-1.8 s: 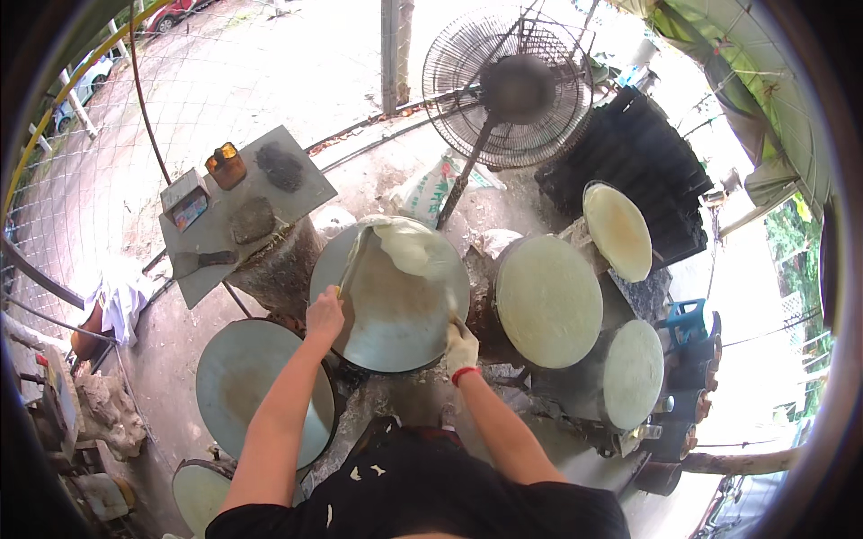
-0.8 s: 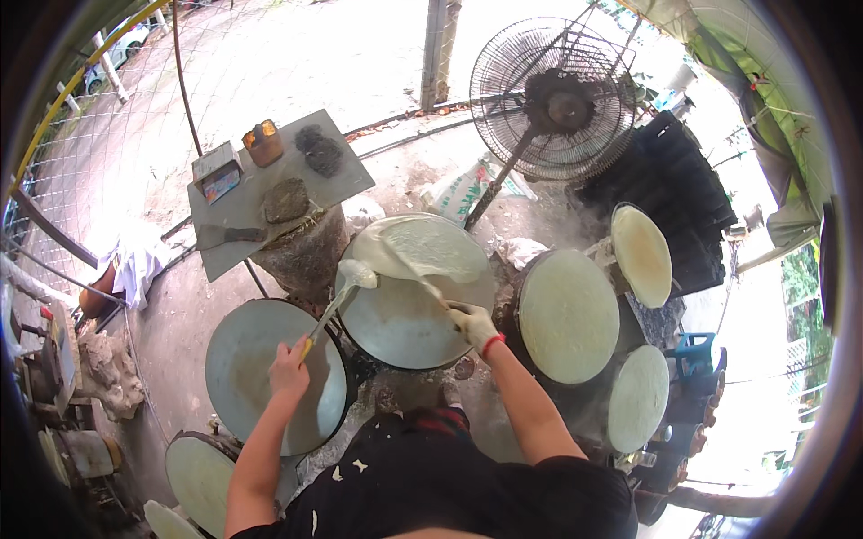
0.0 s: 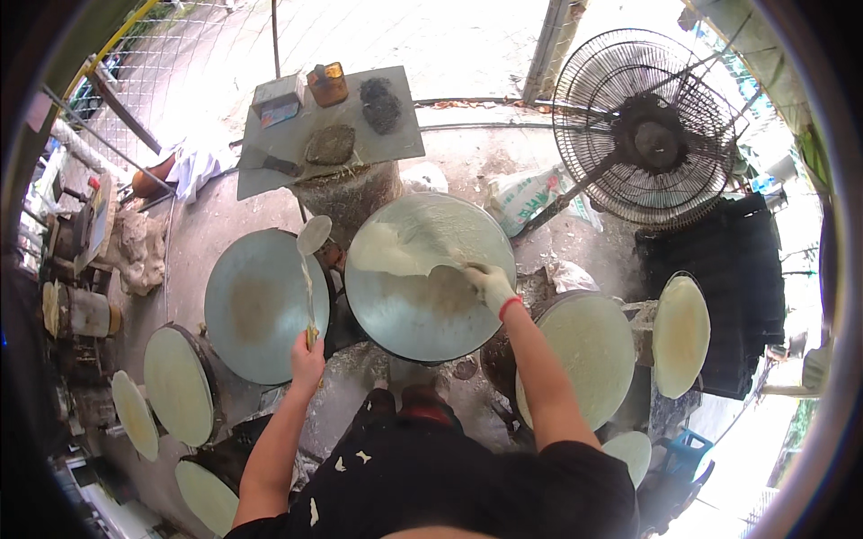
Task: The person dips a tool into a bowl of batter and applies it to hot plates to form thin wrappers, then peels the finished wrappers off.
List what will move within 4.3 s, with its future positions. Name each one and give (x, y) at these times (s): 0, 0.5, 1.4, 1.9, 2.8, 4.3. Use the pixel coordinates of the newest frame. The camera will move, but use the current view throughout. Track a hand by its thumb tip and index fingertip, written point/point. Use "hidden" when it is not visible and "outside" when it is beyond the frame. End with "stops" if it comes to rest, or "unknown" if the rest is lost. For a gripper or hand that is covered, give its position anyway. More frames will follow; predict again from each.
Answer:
metal ladle with yellow handle: (309, 287) (364, 369) (323, 376) (212, 390) (285, 421) (361, 395)
long flat spreader with wooden handle: (457, 261) (433, 294) (462, 367) (363, 350) (453, 363) (475, 333)
left hand: (320, 340)/(318, 337) (357, 430)/(350, 418) (321, 433)/(317, 419) (230, 433)/(234, 427) (299, 461)/(303, 452) (355, 432)/(363, 428)
right hand: (462, 281)/(459, 278) (466, 303)/(461, 302) (448, 388)/(447, 380) (358, 364)/(363, 359) (448, 386)/(446, 382) (476, 346)/(476, 333)

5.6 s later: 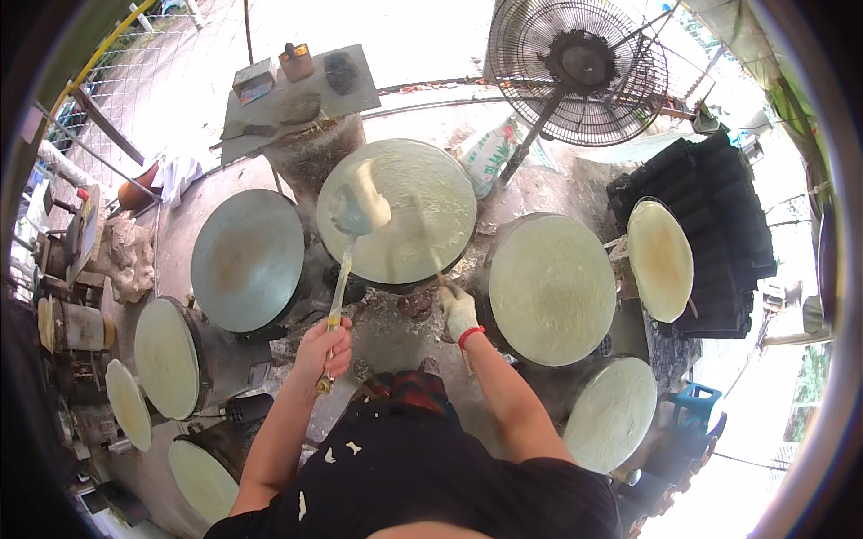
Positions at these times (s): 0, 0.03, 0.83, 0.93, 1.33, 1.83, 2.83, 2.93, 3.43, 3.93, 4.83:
metal ladle with yellow handle: (343, 279) (345, 279) (256, 247) (257, 248) (222, 246) (200, 261) (164, 311) (167, 315) (189, 338) (235, 362) (203, 381)
long flat spreader with wooden handle: (440, 275) (434, 275) (325, 263) (312, 271) (297, 270) (263, 255) (244, 268) (269, 232) (232, 260) (248, 284) (285, 325)
left hand: (338, 325)/(346, 326) (339, 324)/(347, 325) (267, 288)/(263, 280) (260, 287)/(255, 278) (218, 282)/(218, 274) (191, 305)/(188, 283) (185, 335)/(185, 334) (188, 340)/(188, 340) (214, 363)/(210, 363) (259, 409)/(248, 403) (234, 431)/(225, 423)
right hand: (441, 289)/(440, 280) (436, 292)/(434, 283) (331, 288)/(337, 275) (318, 294)/(325, 280) (288, 279)/(296, 271) (272, 268)/(276, 263) (262, 265)/(264, 265) (266, 248)/(267, 247) (249, 252)/(253, 257) (263, 265)/(268, 269) (290, 346)/(291, 342)

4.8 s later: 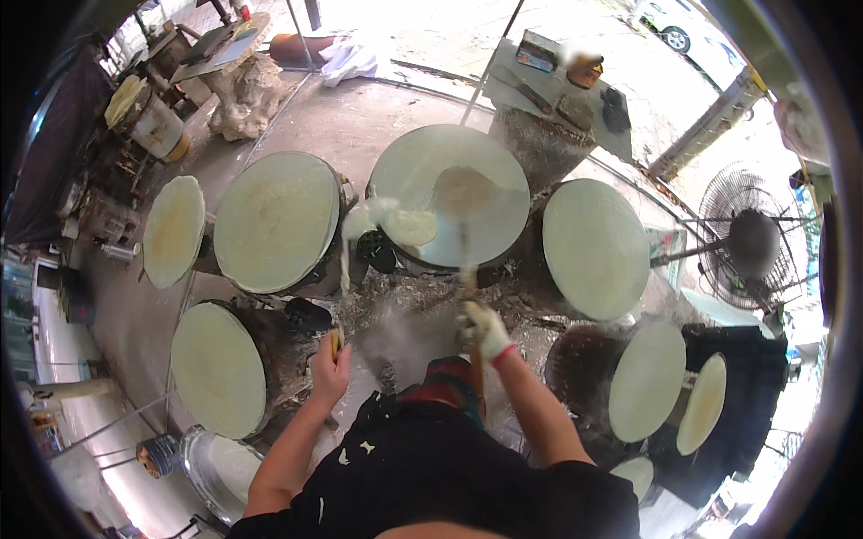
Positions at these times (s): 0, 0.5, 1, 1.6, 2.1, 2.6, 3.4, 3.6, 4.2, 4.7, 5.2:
metal ladle with yellow handle: (344, 276) (255, 328) (265, 333) (356, 316) (419, 297) (402, 286) (376, 287) (381, 283) (410, 296) (413, 272) (425, 266)
long flat spreader with wooden handle: (468, 280) (385, 276) (451, 281) (475, 288) (493, 269) (515, 218) (499, 257) (511, 243) (501, 216) (501, 251) (491, 260)
left hand: (346, 349)/(337, 334) (270, 378)/(271, 370) (279, 383)/(280, 371) (372, 371)/(370, 359) (435, 359)/(431, 345) (414, 347)/(412, 333) (380, 337)/(383, 324) (388, 334)/(390, 323) (410, 339)/(414, 337) (427, 307)/(424, 312) (426, 308)/(423, 315)
right hand: (463, 303)/(458, 297) (382, 294)/(389, 291) (434, 298)/(435, 297) (485, 310)/(484, 304) (509, 296)/(507, 293) (514, 231)/(515, 223) (495, 273)/(495, 265) (503, 252)/(502, 245) (507, 228)/(503, 220) (514, 269)/(505, 263) (493, 273)/(492, 263)

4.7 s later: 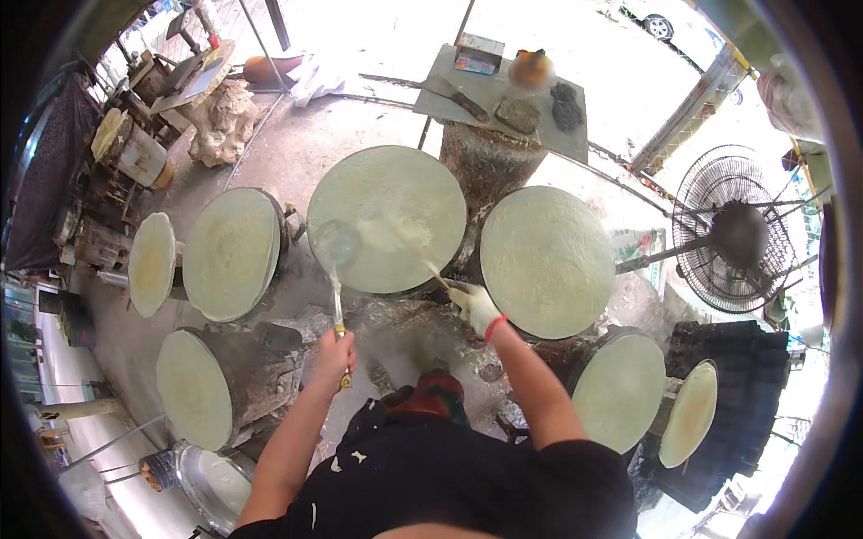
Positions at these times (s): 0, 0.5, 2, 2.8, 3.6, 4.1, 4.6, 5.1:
metal ladle with yellow handle: (337, 300) (335, 298) (484, 249) (189, 460) (177, 480) (167, 423) (162, 409) (173, 454)
long flat spreader with wooden handle: (436, 272) (426, 282) (538, 287) (199, 313) (159, 321) (280, 202) (295, 220) (99, 226)
thin round pale wrapper: (231, 253) (231, 253) (231, 253) (231, 253) (231, 253) (242, 251) (253, 249) (134, 259)
thin round pale wrapper: (193, 389) (193, 389) (193, 389) (193, 389) (176, 387) (240, 252) (245, 247) (124, 267)
left hand: (352, 333)/(349, 339) (337, 338)/(335, 345) (491, 301)/(487, 296) (206, 471)/(207, 475) (192, 489)/(193, 489) (180, 439)/(181, 435) (175, 429)/(177, 426) (186, 465)/(188, 463)
right hand: (449, 290)/(442, 284) (428, 295)/(428, 284) (545, 306)/(542, 300) (213, 330)/(213, 322) (168, 346)/(170, 342) (271, 215)/(280, 212) (280, 232)/(285, 229) (108, 256)/(115, 244)

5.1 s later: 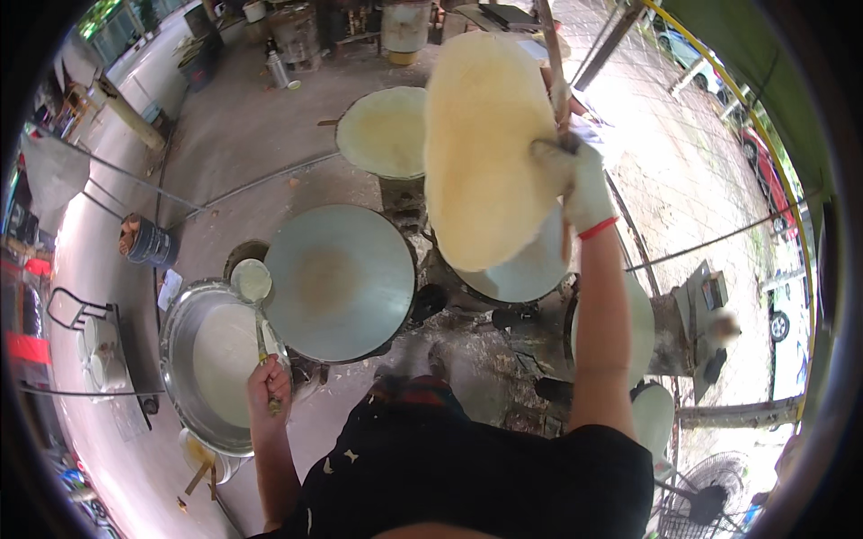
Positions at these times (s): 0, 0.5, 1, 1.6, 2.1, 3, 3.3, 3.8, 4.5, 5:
metal ladle with yellow handle: (260, 330) (242, 345) (235, 374) (233, 415) (237, 381) (263, 361) (437, 324) (543, 244) (491, 197) (467, 189)
long flat spreader with wooden handle: (562, 115) (415, 48) (388, 177) (255, 348) (250, 366) (308, 307) (499, 350) (561, 296) (523, 250) (539, 267)
thin round pale wrapper: (491, 152) (421, 102) (400, 133) stops
thin round pale wrapper: (491, 150) (420, 99) (400, 133) stops
left hand: (269, 358)/(274, 356) (259, 370)/(263, 365) (253, 392)/(255, 392) (246, 422)/(248, 427) (249, 389)/(251, 395) (270, 387)/(263, 399) (435, 338)/(419, 349) (529, 278)/(523, 275) (467, 221)/(465, 213) (424, 213)/(439, 191)
right hand: (537, 145)/(536, 140) (431, 66)/(434, 60) (401, 171)/(402, 165) (256, 342)/(267, 337) (250, 365)/(261, 367) (331, 334)/(331, 316) (520, 379)/(515, 360) (550, 314)/(553, 306) (523, 276)/(520, 271) (529, 272)/(532, 268)

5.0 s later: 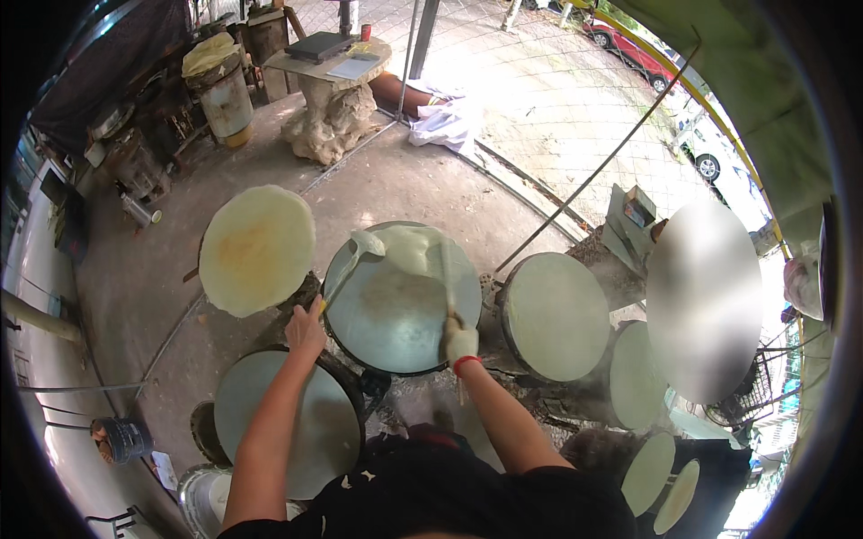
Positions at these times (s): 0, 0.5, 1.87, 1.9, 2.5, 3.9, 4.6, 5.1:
metal ladle with yellow handle: (341, 276) (329, 308) (334, 366) (341, 369) (390, 397) (275, 488) (378, 452) (401, 434)
long flat spreader with wooden handle: (452, 305) (399, 293) (427, 316) (434, 314) (427, 304) (398, 378) (451, 368) (466, 344)
left hand: (316, 324)/(317, 295) (302, 363)/(307, 336) (365, 411)/(357, 411) (370, 415)/(362, 415) (414, 448)/(401, 443) (305, 524)/(303, 513) (407, 493)/(403, 481) (425, 474)/(423, 463)
right hand: (445, 317)/(446, 309) (427, 307)/(423, 305) (445, 307)/(446, 310) (451, 303)/(452, 306) (450, 303)/(448, 306) (394, 396)/(392, 391) (468, 380)/(466, 375) (480, 365)/(478, 360)

